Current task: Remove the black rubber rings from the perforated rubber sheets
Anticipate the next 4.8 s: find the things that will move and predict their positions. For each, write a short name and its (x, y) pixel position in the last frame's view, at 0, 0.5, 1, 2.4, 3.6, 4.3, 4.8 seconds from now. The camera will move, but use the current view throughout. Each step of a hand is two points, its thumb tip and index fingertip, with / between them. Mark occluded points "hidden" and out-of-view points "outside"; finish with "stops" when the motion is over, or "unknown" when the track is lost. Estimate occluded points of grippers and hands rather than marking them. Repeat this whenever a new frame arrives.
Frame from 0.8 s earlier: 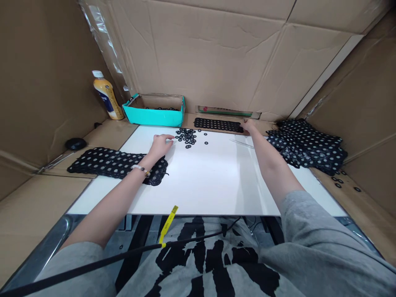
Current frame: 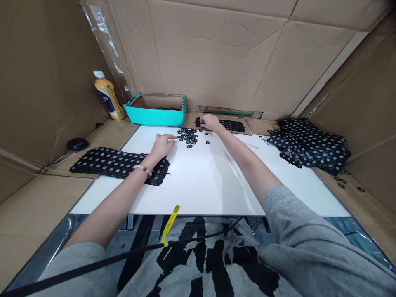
left hand: (174, 141)/(177, 140) (174, 141)/(177, 140) (184, 150)/(188, 145) (185, 149)/(188, 148) (180, 138)/(180, 134) (169, 147)/(170, 146) (155, 163)/(158, 160)
right hand: (201, 126)/(201, 123) (199, 126)/(202, 124) (201, 131)/(200, 129) (193, 136)/(191, 133) (186, 141)/(186, 135) (196, 131)/(196, 127) (253, 148)/(250, 149)

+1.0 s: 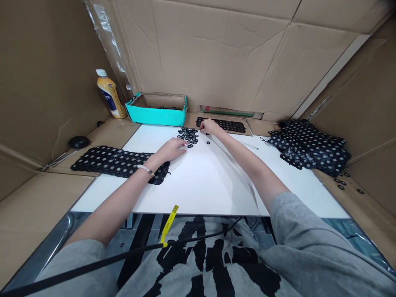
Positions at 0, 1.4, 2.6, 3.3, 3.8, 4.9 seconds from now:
black perforated rubber sheet: (123, 163) (123, 163) (123, 163) (123, 163) (125, 165) (197, 159)
left hand: (185, 150)/(188, 145) (185, 148)/(188, 147) (181, 138)/(181, 134) (170, 146)/(171, 145) (156, 162)/(159, 159) (227, 152)/(225, 152)
right hand: (202, 130)/(201, 129) (194, 136)/(192, 132) (187, 141)/(187, 135) (197, 131)/(197, 127) (254, 149)/(251, 149) (235, 148)/(238, 149)

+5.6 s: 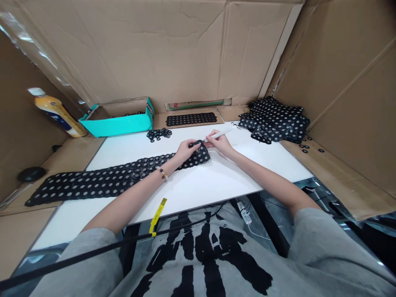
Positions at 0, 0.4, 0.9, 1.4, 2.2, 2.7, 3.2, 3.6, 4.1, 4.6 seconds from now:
metal tweezers: (217, 135) (219, 138) (216, 143) (219, 139) (219, 138) (218, 139) (217, 138) (216, 140) (219, 136) (219, 138)
right hand: (204, 136)/(210, 138) (203, 142)/(209, 142) (202, 141)/(203, 144) (202, 143)/(205, 144) (202, 144)/(207, 144) (202, 145)/(207, 144) (203, 143)/(207, 143) (202, 145)/(205, 146) (204, 143)/(208, 144) (203, 139)/(204, 141)

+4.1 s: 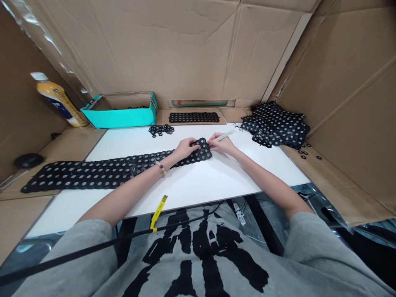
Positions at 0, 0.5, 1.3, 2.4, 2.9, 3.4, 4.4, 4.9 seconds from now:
metal tweezers: (223, 136) (223, 138) (220, 140) (222, 139) (221, 139) (215, 144) (218, 141) (214, 145)

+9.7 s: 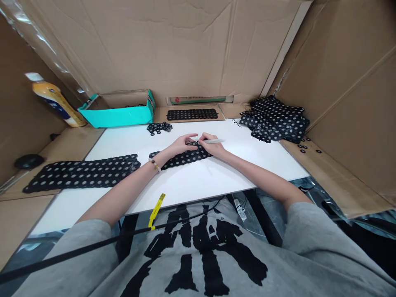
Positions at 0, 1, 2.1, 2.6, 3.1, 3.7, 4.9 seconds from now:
black perforated rubber sheet: (183, 155) (188, 156) (187, 156) (188, 157) (187, 157) (195, 155) (192, 157)
metal tweezers: (212, 141) (215, 139) (212, 142) (215, 140) (214, 140) (220, 137) (216, 140)

